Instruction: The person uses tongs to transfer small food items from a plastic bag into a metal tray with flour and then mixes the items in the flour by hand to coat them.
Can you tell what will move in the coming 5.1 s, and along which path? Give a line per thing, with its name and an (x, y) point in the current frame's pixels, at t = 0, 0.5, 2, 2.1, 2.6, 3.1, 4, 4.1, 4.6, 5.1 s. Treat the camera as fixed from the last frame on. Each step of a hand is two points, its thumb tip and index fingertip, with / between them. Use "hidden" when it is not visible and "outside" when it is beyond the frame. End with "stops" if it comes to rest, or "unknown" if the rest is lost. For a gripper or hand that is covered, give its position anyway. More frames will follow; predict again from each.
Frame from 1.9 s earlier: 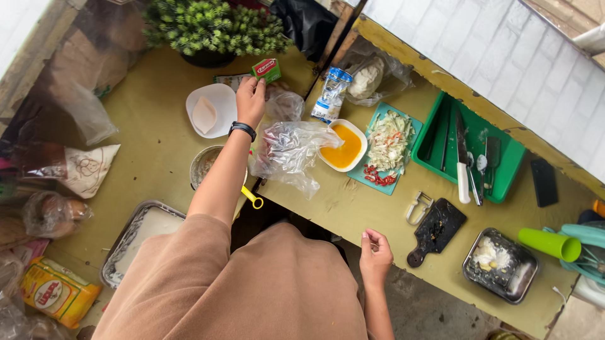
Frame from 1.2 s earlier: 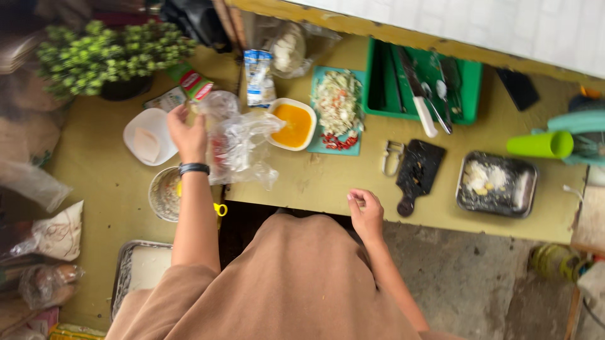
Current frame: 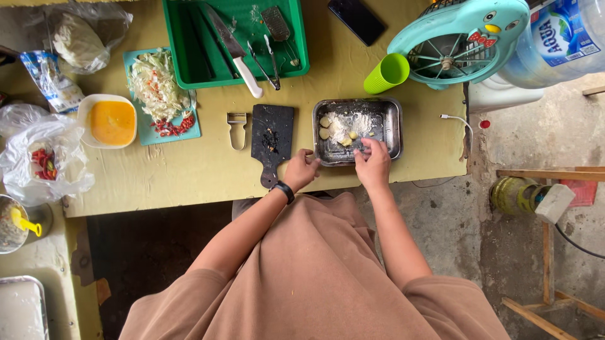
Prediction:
dark metal tray with flour: (356, 131) (348, 140) (335, 137) stops
small pale food pieces: (337, 131) (329, 141) (312, 140) stops
left hand: (318, 159)/(311, 153) (306, 164)/(305, 166) (296, 165)/(295, 166) stops
right hand: (355, 151)/(362, 140) (343, 148)/(346, 140) (325, 154)/(322, 143) (324, 154)/(321, 145) (308, 138)/(310, 133) (305, 136)/(303, 135) (309, 137)/(305, 129) (310, 138)/(306, 131) (322, 146)/(310, 130) (324, 145)/(317, 130)

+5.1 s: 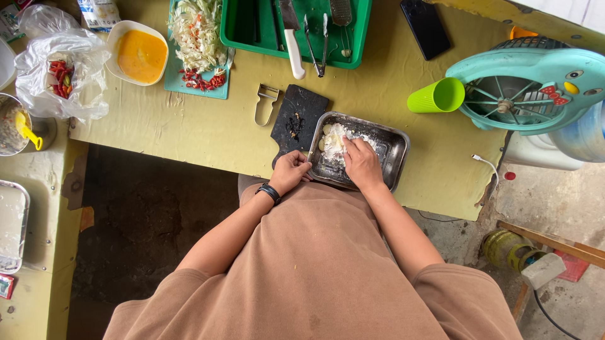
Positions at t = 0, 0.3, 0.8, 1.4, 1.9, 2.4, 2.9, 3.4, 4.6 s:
right hand: (344, 154)/(343, 137) (346, 146)/(346, 135) (338, 146)/(328, 139) (337, 146)/(337, 132) (328, 149)/(328, 134) (342, 158)/(336, 143) (341, 166)/(333, 147) (327, 153)/(330, 130) (342, 157)/(340, 150)

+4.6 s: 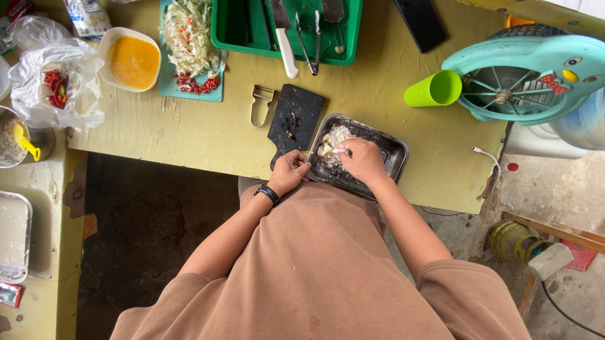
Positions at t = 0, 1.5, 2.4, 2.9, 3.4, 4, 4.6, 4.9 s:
dark metal tray with flour: (357, 157) (341, 137) stops
small pale food pieces: (331, 145) (317, 138) (313, 139) (317, 139) (316, 136) stops
left hand: (309, 163)/(307, 163) (302, 148)/(296, 154) stops
right hand: (340, 153)/(337, 146) (324, 144)/(317, 142) (325, 142)/(322, 129) (321, 161)/(315, 154) (321, 156)/(316, 154) (319, 148)/(311, 138) (318, 146)/(325, 123) (311, 145)/(309, 128)

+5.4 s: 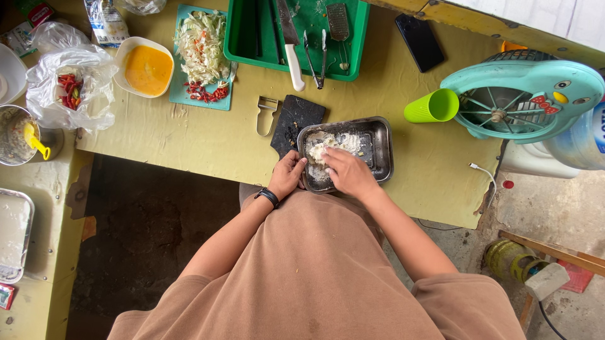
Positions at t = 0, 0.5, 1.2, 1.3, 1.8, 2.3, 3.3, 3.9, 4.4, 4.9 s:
small pale food pieces: (321, 151) (318, 146) (325, 147) (326, 148) (324, 148) (319, 151) (345, 149) (340, 146) (332, 149) (320, 158)
right hand: (329, 169)/(323, 155) (324, 171)/(320, 156) (326, 172)/(315, 164) (330, 173)/(316, 165) (323, 162)/(315, 160) (314, 167)/(331, 136) (344, 166)/(342, 150) (343, 161)/(339, 147) (334, 168)/(348, 144) (328, 172)/(326, 150)

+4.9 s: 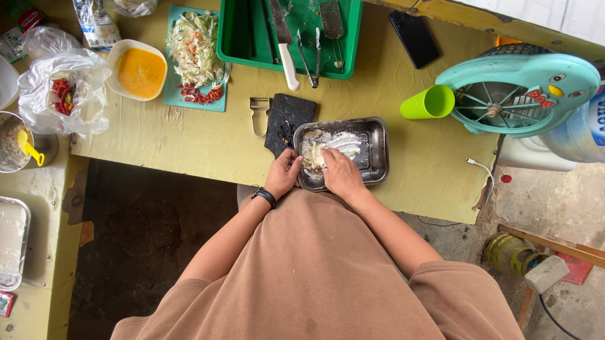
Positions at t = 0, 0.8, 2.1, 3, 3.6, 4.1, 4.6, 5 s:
small pale food pieces: (318, 156) (332, 144) (323, 151) (322, 155) (326, 150) (322, 154) (318, 149) (330, 156)
right hand: (327, 170)/(324, 148) (339, 158)/(337, 150) (333, 166)/(321, 157) (330, 159)/(319, 153) (329, 179)/(322, 155) (331, 162)/(324, 146) (326, 167)/(323, 149) (338, 168)/(336, 158)

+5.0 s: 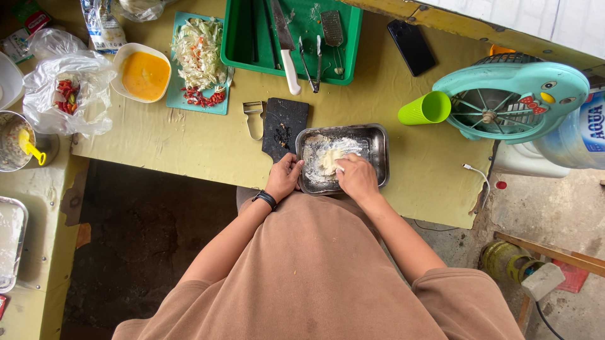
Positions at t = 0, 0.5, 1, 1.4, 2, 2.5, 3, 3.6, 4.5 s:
small pale food pieces: (331, 161) (331, 162) (328, 163) (328, 162) (324, 159) (316, 156) (331, 162) (329, 164) (325, 160)
right hand: (338, 172)/(337, 162) (340, 165)/(334, 157) (339, 169)/(326, 159) (340, 167)/(333, 149) (332, 170)/(326, 153) (327, 154)/(325, 155) (343, 158)/(339, 146) (344, 169)/(337, 158) (339, 169)/(332, 151)

